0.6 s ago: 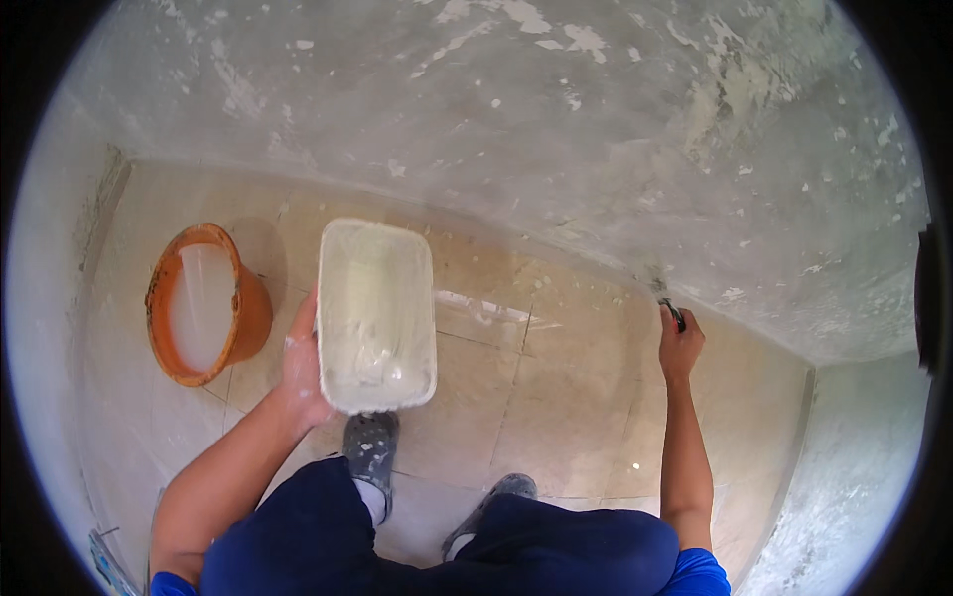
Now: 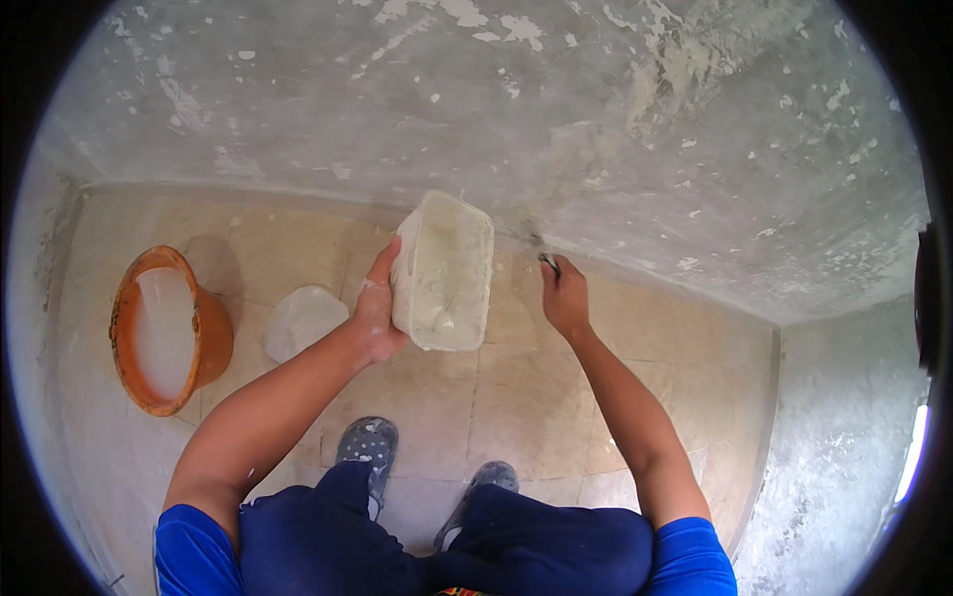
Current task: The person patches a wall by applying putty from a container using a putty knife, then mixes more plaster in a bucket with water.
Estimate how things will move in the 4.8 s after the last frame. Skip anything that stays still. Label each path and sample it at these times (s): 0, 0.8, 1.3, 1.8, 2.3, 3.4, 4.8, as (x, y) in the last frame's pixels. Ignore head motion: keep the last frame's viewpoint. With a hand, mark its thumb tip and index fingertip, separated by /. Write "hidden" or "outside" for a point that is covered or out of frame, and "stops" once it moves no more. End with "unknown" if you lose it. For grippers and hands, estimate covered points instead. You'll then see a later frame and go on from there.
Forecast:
white rectangular plastic putty container: (445, 273) (390, 282) (354, 286) (410, 288) (442, 291) (464, 291) (464, 289)
putty knife with black and red handle: (543, 252) (561, 243) (572, 280) (552, 281) (535, 302) (546, 297) (541, 333)
left hand: (398, 236)/(447, 251) (346, 249)/(393, 259) (303, 256)/(351, 260) (371, 247)/(417, 264) (407, 247)/(448, 269) (430, 241)/(473, 267) (429, 244)/(467, 263)
right hand: (546, 265)/(549, 262) (565, 249)/(575, 253) (570, 285)/(577, 291) (549, 288)/(550, 298) (542, 335)/(552, 317) (548, 333)/(558, 309) (556, 332)/(535, 378)

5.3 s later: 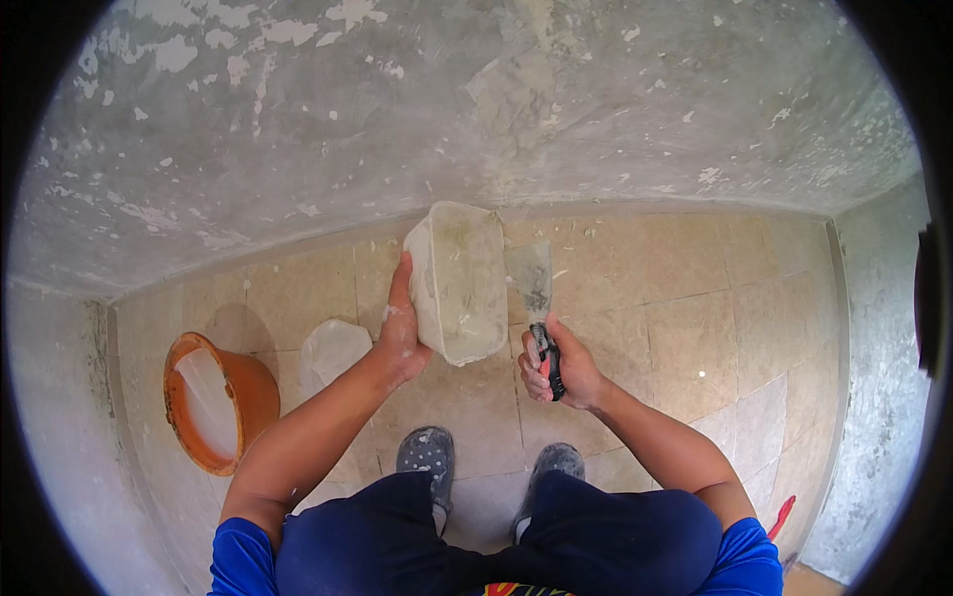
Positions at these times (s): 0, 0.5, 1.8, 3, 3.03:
white rectangular plastic putty container: (459, 283) (470, 294) (423, 273) (446, 293) (444, 292)
putty knife with black and red handle: (538, 314) (526, 321) (503, 309) (517, 303) (517, 303)
left hand: (403, 252)/(455, 256) (423, 261)/(466, 263) (357, 242)/(421, 238) (399, 255)/(460, 257) (398, 256)/(459, 257)
right hand: (551, 311)/(540, 364) (531, 311)/(520, 362) (535, 353)/(525, 313) (543, 339)/(541, 307) (543, 340)/(541, 307)

